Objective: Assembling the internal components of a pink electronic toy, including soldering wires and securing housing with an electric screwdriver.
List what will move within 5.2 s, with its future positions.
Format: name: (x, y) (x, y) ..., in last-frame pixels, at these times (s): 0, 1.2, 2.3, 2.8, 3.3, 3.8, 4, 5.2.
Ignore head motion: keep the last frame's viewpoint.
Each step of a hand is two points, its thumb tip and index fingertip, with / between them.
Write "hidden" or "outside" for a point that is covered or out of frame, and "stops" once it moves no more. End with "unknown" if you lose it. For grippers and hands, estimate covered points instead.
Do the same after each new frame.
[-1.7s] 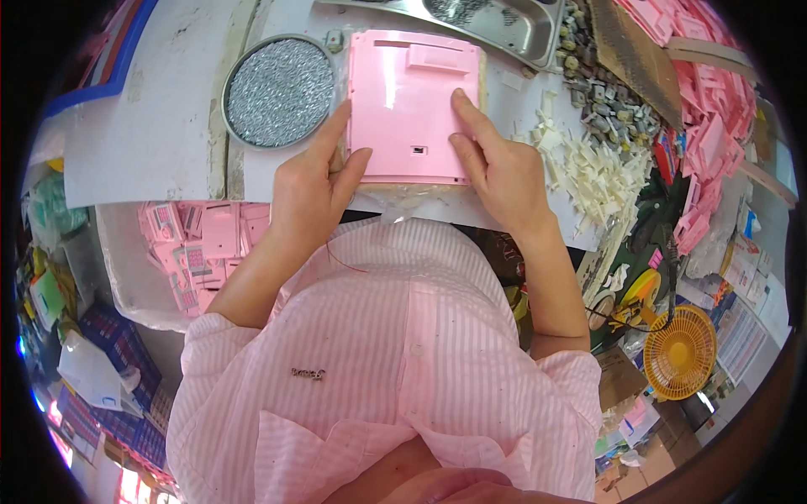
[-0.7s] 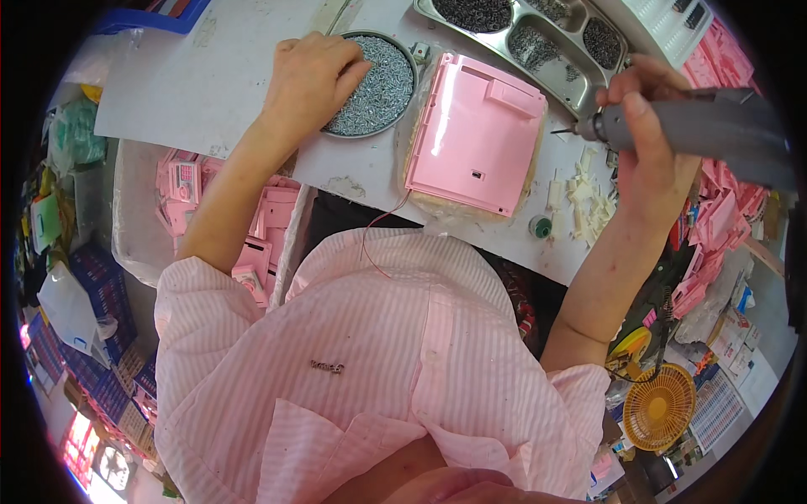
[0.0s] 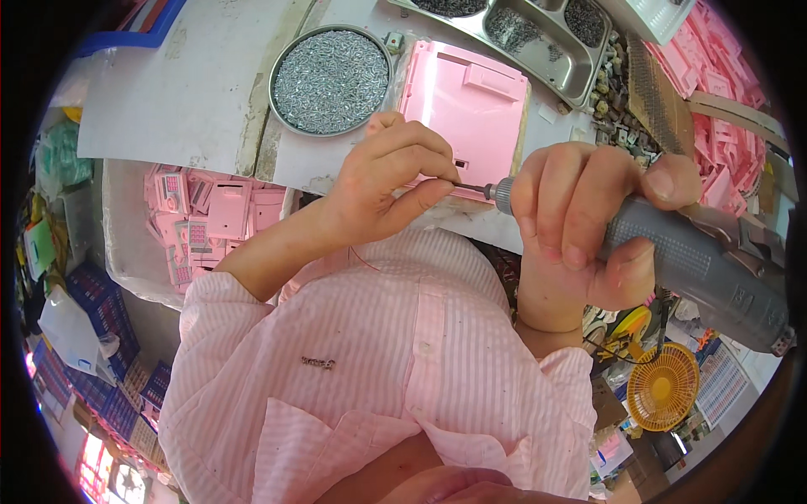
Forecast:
gray electric screwdriver: (662, 252) (633, 267) (652, 174) (688, 194) (693, 162) (703, 173) (679, 111) (602, 55)
left hand: (443, 191)/(449, 178) (441, 143)/(439, 137) (485, 161)/(475, 154) (488, 154)/(502, 141) (497, 138)/(499, 120) (484, 130)/(487, 109) (349, 81)/(344, 71) (432, 126)/(420, 113)
right hand: (642, 289)/(682, 176) (555, 235)/(575, 202) (570, 131)/(587, 107) (640, 181)/(651, 124) (656, 148)/(659, 76) (674, 162)/(675, 99) (625, 67)/(635, 49) (544, 78)/(534, 8)

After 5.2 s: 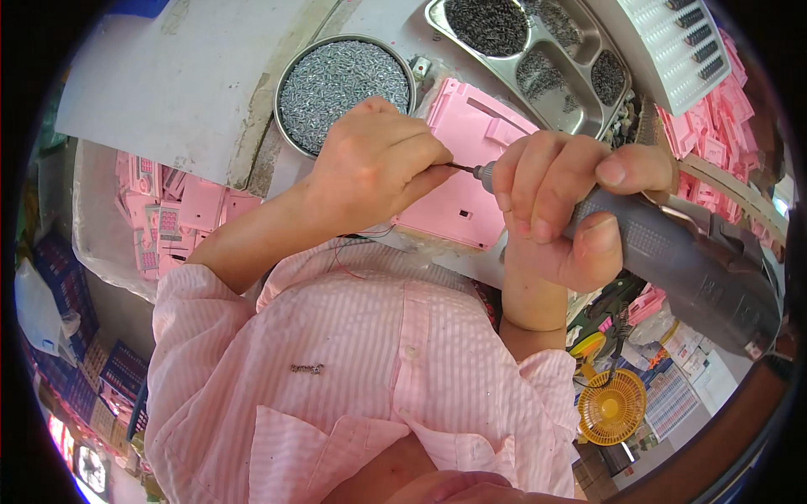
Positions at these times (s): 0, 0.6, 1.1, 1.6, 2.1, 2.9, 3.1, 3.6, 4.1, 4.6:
closed pink toy housing: (467, 161) (467, 161) (467, 161) (467, 161) (467, 161) (467, 161) (467, 161) (477, 180) (171, 246) hidden
gray electric screwdriver: (656, 246) (626, 92) (658, 177) (614, 150) (644, 204) (577, 318) (544, 314) (678, 352) (699, 274) (692, 251)
left hand: (447, 174)/(440, 163) (361, 89)/(352, 86) (416, 134)/(420, 123) (370, 110)/(371, 95) (396, 120)/(388, 114) (394, 180)/(418, 147) (355, 141)/(373, 89) (530, 162)/(537, 141) (168, 157)/(159, 129) unknown
right hand: (603, 244)/(619, 158) (524, 45)/(537, 35) (599, 142)/(594, 73) (467, 106)/(484, 90) (539, 151)/(547, 97) (490, 282)/(511, 221) (431, 265)/(454, 237) (593, 359)/(606, 331) (661, 276)/(687, 181) (652, 228)/(680, 181)

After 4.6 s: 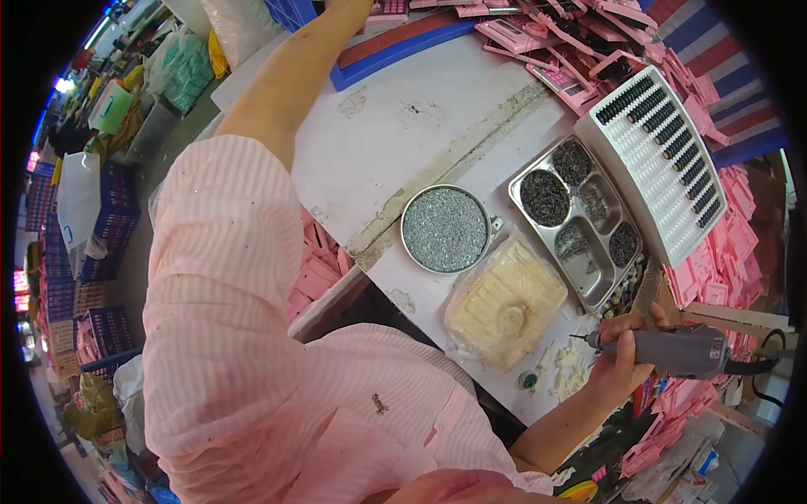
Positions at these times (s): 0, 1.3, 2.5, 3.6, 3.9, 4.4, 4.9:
gray electric screwdriver: (664, 349) hidden hidden (700, 303) stops
round black wheel part: hidden hidden hidden hidden hidden (732, 290) (509, 335)
left hand: (368, 6)/outside (466, 348)/(477, 338) (463, 356)/(474, 352) (452, 329)/(458, 320) (448, 330)/(453, 321) (451, 327)/(455, 318) (448, 322)/(456, 317)
right hand: (628, 332)/(655, 302) (533, 325)/(542, 329) (474, 368)/(495, 341) (661, 253)/(663, 254) (666, 157)/(669, 153) (731, 298)/(731, 290) (511, 341)/(517, 335)

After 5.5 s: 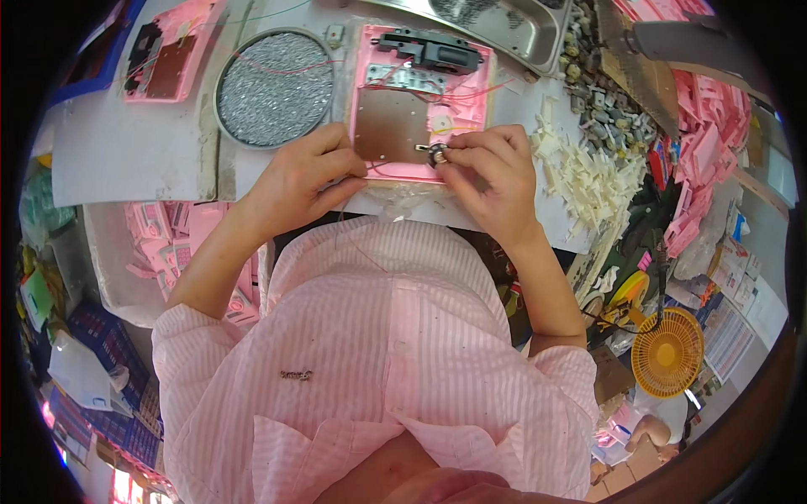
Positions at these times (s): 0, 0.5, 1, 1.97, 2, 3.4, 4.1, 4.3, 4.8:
white plastic latch: hidden (540, 136) (590, 132) (474, 181) (468, 181) (466, 178) (526, 155) (589, 77) (547, 42)
small metal spring: hidden hidden hidden hidden hidden hidden hidden (516, 11) (499, 19)
left hand: (357, 187)/(356, 173) (477, 29)/(479, 20) (518, 7)/(510, 3) outside outside outside (496, 5)/outside (515, 19)/(511, 14) (495, 13)/(487, 31)
right hand: (447, 168)/(453, 155) (554, 146)/(548, 127) (576, 135)/(592, 120) (455, 191)/(466, 165) (448, 191)/(457, 165) (452, 184)/(458, 164) (494, 151)/(530, 133) (568, 68)/(585, 64) (514, 39)/(542, 25)

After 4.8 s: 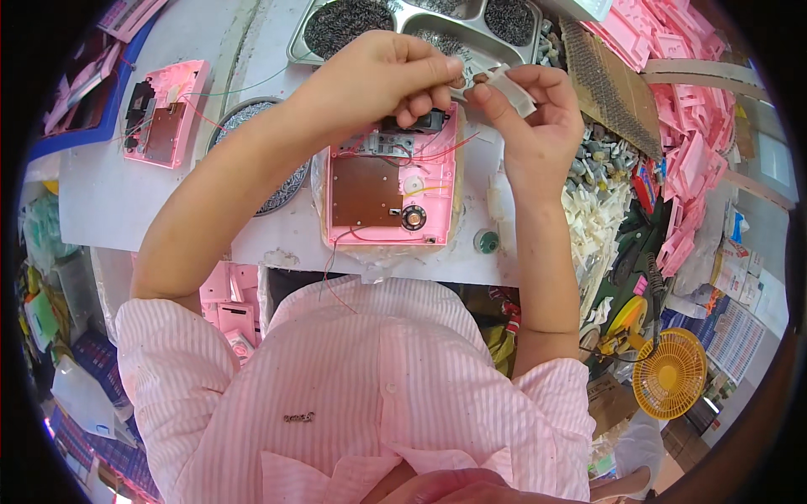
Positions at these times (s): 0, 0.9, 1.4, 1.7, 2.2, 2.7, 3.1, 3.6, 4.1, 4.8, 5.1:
white plastic latch: (511, 91) (512, 94) (505, 99) (496, 101) (489, 100) (498, 107) (468, 187) (434, 244) (439, 252) (474, 195) (433, 186)
small metal spring: (462, 73) (458, 85) (456, 93) (448, 89) (443, 92) (438, 89) hidden hidden hidden (439, 187) (411, 185)
left hand: (456, 69)/(452, 86) (454, 50)/(438, 87) (448, 76)/(447, 105) (441, 77)/(425, 96) (435, 101)/(437, 94) (426, 72)/(404, 128) (402, 173)/(409, 180) (410, 242)/(411, 254) (416, 238)/(411, 255) (394, 211)/(398, 204) (394, 216)/(396, 207)
right hand: (478, 93)/(505, 73) (478, 98)/(508, 80) (469, 105)/(502, 84) (462, 109)/(488, 87) (456, 111)/(482, 88) (464, 111)/(489, 93) (449, 189)/(458, 170) (411, 254)/(417, 230) (442, 269)/(426, 234) (474, 216)/(484, 189) (457, 202)/(450, 182)

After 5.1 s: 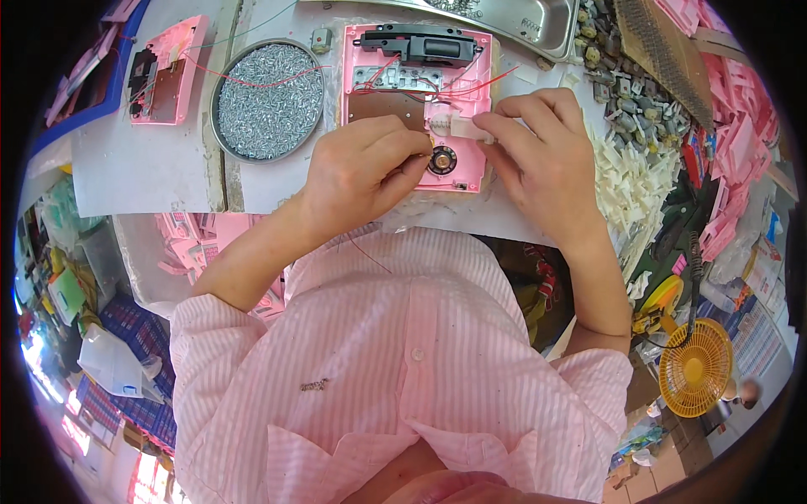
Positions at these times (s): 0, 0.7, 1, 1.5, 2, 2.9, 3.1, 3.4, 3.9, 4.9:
small silver motor with white gear: hidden hidden hidden (506, 135) (581, 136) (541, 196) (537, 190) (538, 194) (490, 190) (528, 196)
left hand: (421, 159)/(423, 148) (429, 157)/(436, 144) (417, 157)/(428, 147) (490, 141)/(484, 126) (572, 140)/(553, 144) (629, 45)/(628, 30) (551, 141)/(558, 131) (467, 198)/(480, 186) (461, 211)/(472, 163) (358, 123)/(359, 110)
right hand: (493, 147)/(486, 122) (466, 135)/(460, 112) (536, 114)/(537, 84) (513, 147)/(514, 114) (574, 156)/(590, 112) (546, 212)/(549, 182) (540, 206)/(540, 175) (535, 201)/(539, 168) (491, 213)/(493, 160) (517, 215)/(545, 185)

